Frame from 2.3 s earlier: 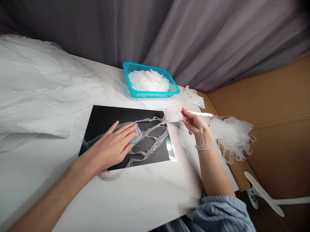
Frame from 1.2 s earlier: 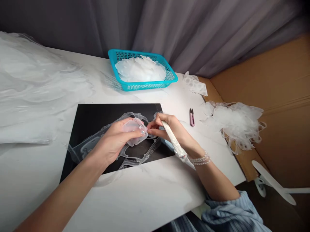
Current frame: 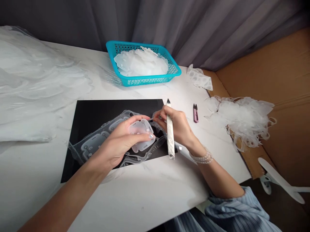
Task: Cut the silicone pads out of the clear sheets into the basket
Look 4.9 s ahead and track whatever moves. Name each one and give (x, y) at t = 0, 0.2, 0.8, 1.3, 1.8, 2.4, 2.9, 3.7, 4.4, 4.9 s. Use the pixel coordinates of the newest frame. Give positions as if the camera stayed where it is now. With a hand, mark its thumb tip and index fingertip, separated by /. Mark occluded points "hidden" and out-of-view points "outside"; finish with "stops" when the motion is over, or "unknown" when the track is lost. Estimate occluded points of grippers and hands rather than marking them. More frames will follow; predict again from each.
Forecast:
white-handled craft knife: (170, 131) (177, 127) (197, 150) (202, 99) (186, 102) (173, 105) (155, 119) (153, 139) (154, 137) (146, 148)
translucent silicone pad: (142, 135) (140, 130) (139, 128) (174, 92) hidden hidden hidden hidden hidden hidden
translucent silicone pad: (121, 131) (121, 131) (121, 131) (121, 131) (121, 131) (135, 123) (131, 120) stops
translucent silicone pad: (93, 146) (93, 146) (93, 146) (93, 146) (93, 146) (119, 152) hidden hidden hidden hidden
clear silicone strip with cut-out holes: (133, 151) (132, 147) (132, 147) (132, 147) (132, 147) (138, 138) (138, 134) (136, 139) (136, 140) (137, 136)
left hand: (154, 133)/(148, 119) (153, 127)/(150, 122) (147, 121)/(145, 119) (111, 99)/(112, 96) (105, 120)/(108, 118) (126, 123)/(130, 120) (126, 142)/(135, 130) (122, 146)/(134, 134) stops
right hand: (156, 118)/(167, 121) (161, 114)/(174, 118) (154, 125)/(180, 132) (180, 81)/(193, 90) unknown

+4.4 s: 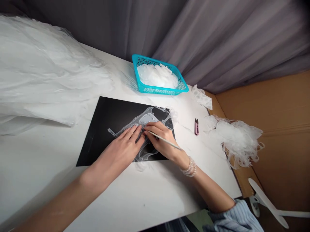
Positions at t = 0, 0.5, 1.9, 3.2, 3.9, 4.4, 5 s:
white-handled craft knife: (163, 140) (154, 148) (207, 124) (180, 118) (181, 128) (185, 132) (200, 98)
translucent silicone pad: (148, 120) (148, 120) (151, 128) (144, 124) (146, 126) (145, 125) (170, 94)
translucent silicone pad: hidden hidden hidden (144, 138) (144, 140) (143, 135) (143, 130)
clear silicone strip with cut-out holes: (145, 140) (147, 137) (153, 144) (152, 140) (151, 140) (157, 134) (157, 134)
left hand: (131, 143)/(142, 134) (132, 143)/(143, 133) (156, 113)/(158, 120) (150, 114)/(143, 116) (159, 119)/(155, 121) (158, 120)/(154, 121) (140, 103)/(136, 104)
right hand: (148, 132)/(143, 131) (147, 134)/(139, 130) (173, 121)/(165, 120) (160, 113)/(171, 116) (161, 113)/(171, 118) (173, 113)/(183, 122) (179, 85)/(189, 92)

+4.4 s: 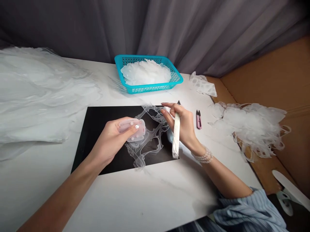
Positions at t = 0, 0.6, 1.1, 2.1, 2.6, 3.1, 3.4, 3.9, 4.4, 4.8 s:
white-handled craft knife: (177, 131) (188, 89) (176, 108) (151, 148) (152, 162) (137, 180) (155, 162) (194, 108) (192, 114) (201, 151)
translucent silicone pad: (133, 130) (155, 91) hidden hidden hidden hidden hidden hidden hidden hidden
translucent silicone pad: (135, 140) (135, 134) (135, 134) (135, 134) (135, 134) (135, 134) (133, 131) (165, 112) (152, 125) (136, 148)
clear silicone strip with cut-out holes: (148, 137) (148, 137) (144, 140) (143, 128) (142, 130) (142, 128) (143, 131) (148, 133) (140, 140) (147, 136)
left hand: (142, 123)/(142, 124) (120, 109)/(120, 109) (122, 145)/(131, 138) (121, 162)/(129, 146) (118, 164)/(129, 148) (116, 163)/(128, 149) (117, 162)/(129, 148) (117, 163)/(130, 148) (124, 136)/(129, 144) (140, 135)/(142, 136)
right hand: (161, 112)/(174, 120) (162, 79)/(175, 85) unknown

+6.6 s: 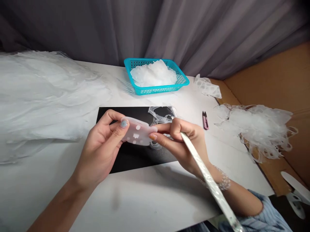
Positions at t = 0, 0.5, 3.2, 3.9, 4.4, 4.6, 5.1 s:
white-handled craft knife: (206, 175) (216, 149) (237, 96) (68, 76) (66, 75) (67, 78) (67, 75)
left hand: (127, 119)/(126, 125) (130, 119)/(132, 125) outside outside outside outside outside
right hand: (151, 135)/(182, 143) (154, 126)/(180, 131) (230, 83)/(226, 93) (22, 63)/(51, 83) (18, 68)/(54, 79) (14, 67)/(53, 79) (35, 74)/(54, 80)

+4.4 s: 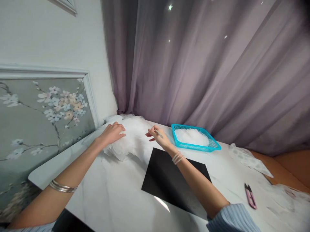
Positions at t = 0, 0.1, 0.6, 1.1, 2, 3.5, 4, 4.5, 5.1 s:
white-handled craft knife: (158, 132) (158, 133) (153, 130) (146, 131) (137, 120) (114, 129) (186, 74) (188, 129) (189, 164)
clear sheet of silicone pads: hidden hidden hidden hidden (122, 127) (108, 116) (121, 100) (196, 215) (174, 205)
left hand: (126, 134)/(126, 130) (127, 131)/(126, 128) (125, 132)/(124, 128) (113, 123)/(111, 120) (113, 120)/(110, 120) (108, 94)/(109, 97) unknown
right hand: (149, 129)/(153, 133) (148, 128)/(153, 132) (145, 128)/(148, 131) (140, 130)/(141, 131) (135, 115)/(137, 113) (102, 124)/(115, 117) (171, 64)/(172, 68) unknown

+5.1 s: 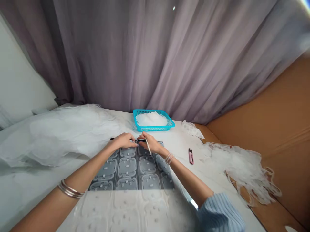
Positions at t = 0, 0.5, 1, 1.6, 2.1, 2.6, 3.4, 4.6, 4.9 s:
white-handled craft knife: (148, 145) (145, 144) (151, 142) (153, 138) (147, 153) (148, 152) (146, 153) (154, 147) (152, 145)
clear sheet of silicone pads: (133, 187) (136, 183) (135, 186) (133, 186) (134, 187) (133, 185) (132, 187) (137, 181) (136, 180)
left hand: (136, 144)/(134, 142) (140, 143)/(138, 140) (138, 148)/(137, 145) (137, 149)/(134, 151) (144, 147)/(139, 148) (143, 150)/(137, 152) (141, 148)/(136, 149) (137, 161)/(136, 164) (134, 160)/(135, 163)
right hand: (143, 142)/(144, 139) (144, 140)/(145, 139) (152, 139)/(150, 137) (156, 136)/(153, 134) (142, 151)/(145, 148) (146, 147)/(146, 148) (143, 147)/(143, 148) (155, 139)/(154, 140) (154, 138)/(153, 138)

